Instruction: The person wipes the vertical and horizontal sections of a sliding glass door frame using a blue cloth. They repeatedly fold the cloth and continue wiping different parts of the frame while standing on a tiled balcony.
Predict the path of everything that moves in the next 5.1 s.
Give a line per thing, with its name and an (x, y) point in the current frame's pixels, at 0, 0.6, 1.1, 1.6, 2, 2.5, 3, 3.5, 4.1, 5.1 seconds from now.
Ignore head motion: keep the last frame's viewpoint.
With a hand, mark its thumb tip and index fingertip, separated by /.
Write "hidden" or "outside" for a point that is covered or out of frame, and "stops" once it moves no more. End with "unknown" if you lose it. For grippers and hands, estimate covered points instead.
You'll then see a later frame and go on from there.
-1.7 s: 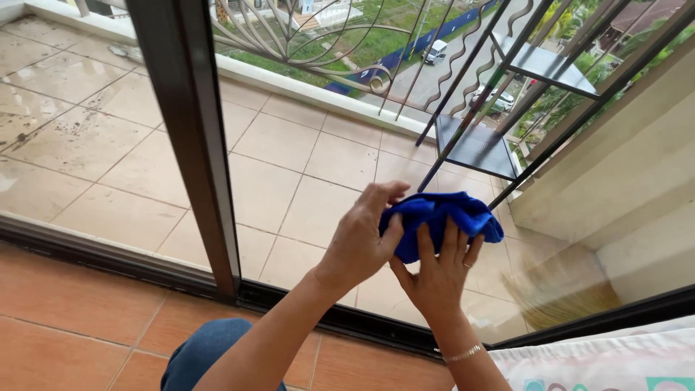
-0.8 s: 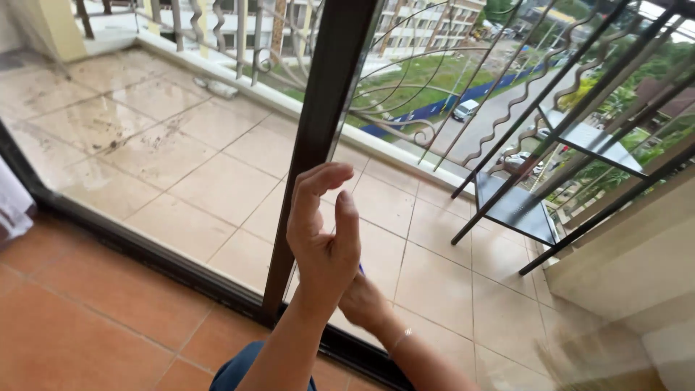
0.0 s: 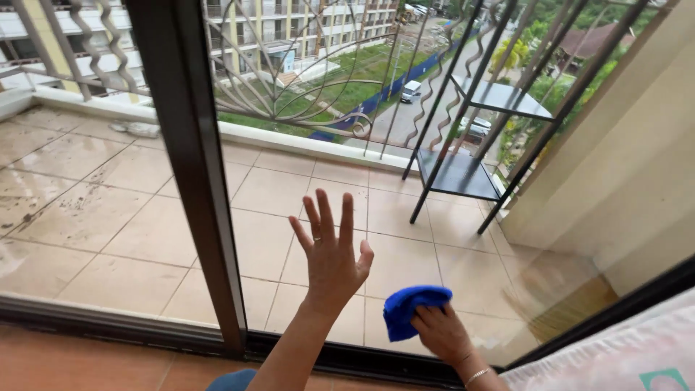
blue cloth: (413, 307) (581, 292) outside (592, 232) (505, 258) (458, 263) (638, 268) (541, 239) (488, 255) (294, 238)
left hand: (363, 240)/(346, 196) (363, 244)/(346, 195) (364, 245)/(350, 199) (365, 248)/(348, 203) (363, 254)/(353, 208) (363, 258)/(349, 211) (363, 257)/(352, 215) (360, 258)/(353, 214) (359, 258)/(351, 213) (297, 220)/(261, 179)
right hand: (424, 320)/(412, 317) (549, 285)/(583, 291) (673, 226)/outside (552, 252)/(579, 233) (489, 276)/(491, 260) (448, 282)/(451, 264) (582, 265)/(629, 271) (506, 256)/(525, 238) (470, 274)/(468, 253) (322, 224)/(311, 203)

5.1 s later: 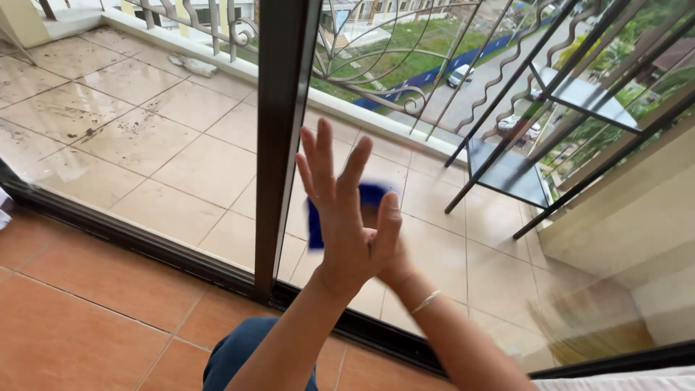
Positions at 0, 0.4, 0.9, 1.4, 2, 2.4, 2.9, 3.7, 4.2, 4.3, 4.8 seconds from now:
blue cloth: (353, 210) (403, 30) (464, 276) (616, 309) (503, 281) outside outside (663, 307) (659, 304) (636, 294) (564, 275)
left hand: (391, 194)/(367, 141) (338, 189)/(312, 138) (414, 222)/(426, 189) (424, 235)/(442, 203) (425, 236)/(448, 203) (422, 236)/(445, 203) (420, 238)/(439, 203) stops
right hand: (386, 201)/(376, 177) (401, 76)/(387, 49) (478, 298)/(467, 288) (573, 320)/(616, 310) (492, 302)/(488, 289) (638, 314)/(691, 333) (652, 321)/outside (612, 306)/(671, 310) (607, 300)/(658, 302) (602, 298)/(644, 293) (536, 287)/(553, 264)

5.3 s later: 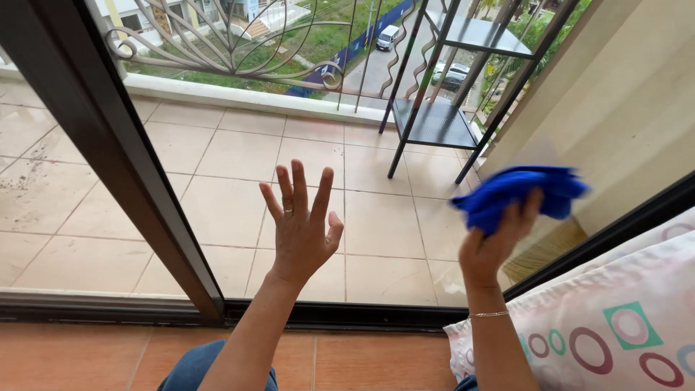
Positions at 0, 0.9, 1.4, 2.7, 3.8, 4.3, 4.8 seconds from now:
blue cloth: (521, 194) (562, 206) (379, 65) (443, 239) (457, 214) (486, 218) (615, 211)
left hand: (329, 212)/(327, 171) (325, 210)/(325, 170) (304, 197)/(267, 159) (336, 216)/(329, 168) (330, 218)/(330, 170) (337, 220)/(324, 172) (336, 223)/(331, 176)
right hand: (498, 217)/(524, 196) (524, 220)/(566, 210) (349, 127)/(360, 77) (442, 247)/(446, 235) (461, 239)/(452, 223) (466, 242)/(486, 229) (563, 222)/(600, 212)

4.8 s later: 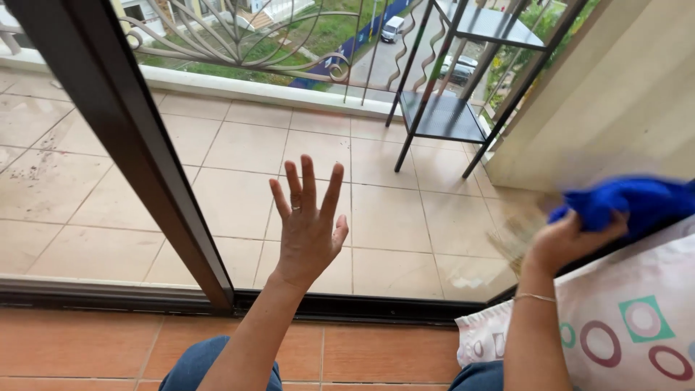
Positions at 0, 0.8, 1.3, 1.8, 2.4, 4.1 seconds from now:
blue cloth: (621, 205) (613, 223) (422, 180) outside (303, 83) hidden
left hand: (342, 215)/(338, 168) (339, 217)/(333, 169) (357, 207)/(338, 161) (222, 212)/(207, 160) (256, 183)/(237, 144) (326, 196)/(307, 149)
right hand: (569, 216)/(606, 206) (578, 225)/(609, 224) (392, 208)/(406, 181) outside (316, 124)/(312, 116) unknown

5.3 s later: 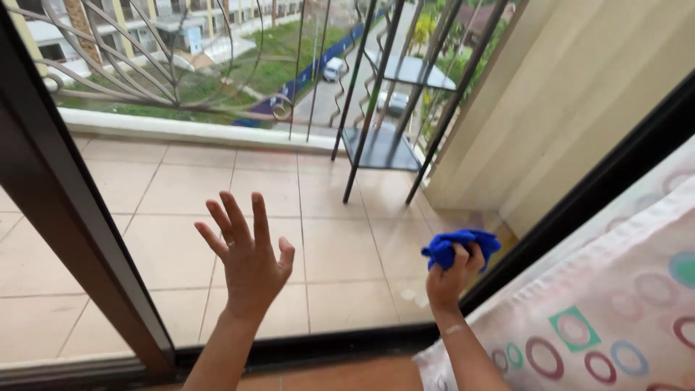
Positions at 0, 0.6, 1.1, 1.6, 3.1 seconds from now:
blue cloth: (460, 248) (406, 238) (407, 157) (482, 274) (279, 276)
left hand: (277, 237)/(257, 192) (280, 239)/(257, 196) (275, 240)/(255, 194) (273, 243)/(258, 197) (211, 239)/(180, 198)
right hand: (444, 249)/(454, 240) (388, 253)/(382, 239) (373, 187)/(370, 172) (471, 273)/(495, 272) (273, 284)/(260, 272)

